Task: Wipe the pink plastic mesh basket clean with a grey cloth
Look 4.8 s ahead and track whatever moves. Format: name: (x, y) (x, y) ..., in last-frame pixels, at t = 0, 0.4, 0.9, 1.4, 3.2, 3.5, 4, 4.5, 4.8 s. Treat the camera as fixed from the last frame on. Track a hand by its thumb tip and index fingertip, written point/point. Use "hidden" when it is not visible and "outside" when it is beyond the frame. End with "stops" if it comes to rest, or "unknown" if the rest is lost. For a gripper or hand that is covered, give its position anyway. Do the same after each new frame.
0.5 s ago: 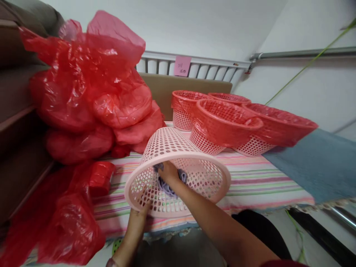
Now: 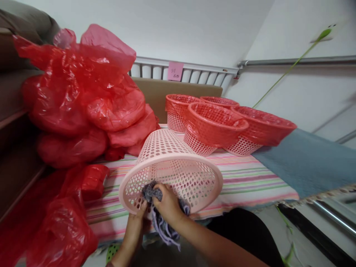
pink plastic mesh basket: (170, 172) (171, 172) (167, 173) (171, 174) (179, 176) (177, 177) (175, 178) stops
grey cloth: (164, 209) (164, 173) (164, 187) (164, 202) (173, 178) (173, 193) (171, 191) (171, 178) (173, 218)
left hand: (148, 197)/(145, 190) (149, 200)/(146, 192) (142, 197)/(140, 191) (144, 199)/(143, 192) (153, 201)/(149, 193) (152, 201)/(148, 194) (151, 204)/(147, 195) stops
right hand: (158, 198)/(154, 188) (155, 156)/(155, 150) (155, 179)/(153, 171) (157, 190)/(155, 182) (161, 157)/(161, 154) (164, 182)/(162, 174) (162, 176)/(160, 169) (160, 162)/(158, 155) (163, 204)/(159, 196)

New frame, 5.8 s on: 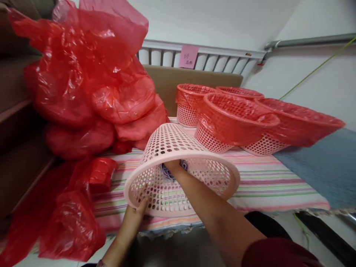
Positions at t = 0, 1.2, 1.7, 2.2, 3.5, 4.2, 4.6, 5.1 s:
pink plastic mesh basket: (179, 170) (191, 174) (186, 173) (184, 172) (187, 173) (185, 174) stops
grey cloth: (173, 169) (180, 176) (184, 208) (174, 205) (178, 174) (187, 228) (177, 176) (177, 178)
left hand: (150, 192)/(147, 183) (163, 200)/(156, 191) (162, 199)/(156, 191) (163, 200)/(159, 193) (159, 200)/(153, 189) (158, 199)/(155, 188) (162, 200)/(155, 189) (150, 194)/(149, 187)
right hand: (164, 148)/(164, 141) (168, 153)/(168, 147) (173, 194)/(170, 184) (169, 189)/(168, 178) (168, 156)/(168, 149) (175, 212)/(170, 202) (169, 152)/(170, 145) (166, 161)/(166, 153)

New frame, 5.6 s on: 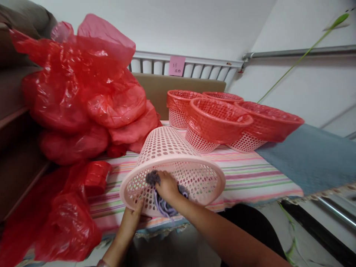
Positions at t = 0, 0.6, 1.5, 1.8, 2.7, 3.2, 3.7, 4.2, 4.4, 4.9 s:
grey cloth: (166, 194) (165, 171) (164, 178) (164, 171) (165, 192) (167, 176) (173, 219) (164, 178) (165, 173) (177, 226)
left hand: (146, 195)/(142, 189) (141, 194)/(139, 188) (143, 198)/(142, 193) (147, 198)/(147, 199) (149, 197)/(142, 188) (150, 195)/(143, 187) (140, 194)/(138, 187) (144, 195)/(141, 185) (146, 196)/(140, 186) (148, 196)/(145, 188)
right hand: (158, 183)/(156, 175) (157, 155)/(156, 148) (156, 160)/(155, 152) (155, 155)/(155, 148) (158, 176)/(158, 168) (156, 162)/(156, 157) (162, 208)/(159, 201) (157, 156)/(158, 150) (155, 154)/(155, 149) (162, 214)/(158, 206)

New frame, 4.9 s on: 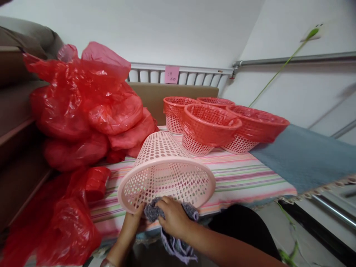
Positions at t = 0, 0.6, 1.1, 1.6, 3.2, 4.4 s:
pink plastic mesh basket: (166, 174) (172, 173) (165, 174) (169, 175) (169, 173) (177, 177)
grey cloth: (174, 228) (164, 173) (165, 196) (164, 197) (162, 173) (168, 181)
left hand: (146, 199)/(143, 192) (154, 204)/(149, 198) (144, 200)/(140, 193) (145, 202)/(141, 194) (148, 203)/(147, 201) (148, 202)/(145, 190)
right hand: (160, 216)/(155, 209) (156, 157)/(155, 154) (157, 184)/(156, 179) (158, 185)/(156, 178) (154, 154)/(152, 151) (159, 158)/(158, 154)

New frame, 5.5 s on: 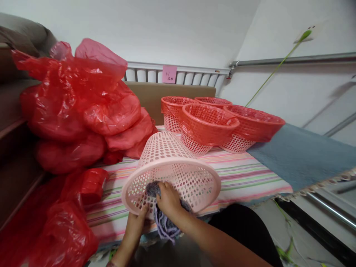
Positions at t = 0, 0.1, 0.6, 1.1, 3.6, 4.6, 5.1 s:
pink plastic mesh basket: (170, 174) (172, 173) (170, 172) (168, 173) (165, 178) (160, 179) (153, 185)
grey cloth: (165, 209) (164, 192) (166, 180) (166, 196) (165, 187) (171, 193) (160, 192)
left hand: (149, 200)/(143, 192) (150, 200)/(145, 193) (150, 200)/(146, 195) (150, 200)/(144, 193) (174, 190)/(169, 178) (166, 200)/(170, 179) unknown
right hand: (159, 192)/(158, 185) (159, 177)/(158, 171) (158, 167)/(157, 162) (158, 183)/(157, 177) (213, 200)/(208, 197) (191, 189)/(185, 187) (190, 187)/(182, 179)

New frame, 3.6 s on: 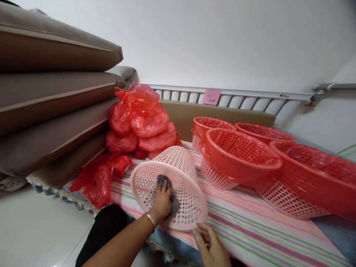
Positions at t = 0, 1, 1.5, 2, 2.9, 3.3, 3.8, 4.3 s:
pink plastic mesh basket: (170, 187) (163, 184) (154, 184) (149, 184) (150, 182) (151, 184) (148, 186) (148, 185)
grey cloth: (166, 194) (169, 202) (161, 196) (154, 190) (152, 182) (160, 214) (147, 186) (155, 199)
left hand: (172, 201)/(173, 189) (162, 205)/(173, 191) unknown
right hand: (195, 223)/(196, 223) (186, 208)/(183, 205) (184, 204)/(183, 196) (172, 208)/(170, 204) (173, 208)/(171, 204) (173, 208)/(170, 204) (175, 212)/(172, 206) (176, 207)/(174, 204)

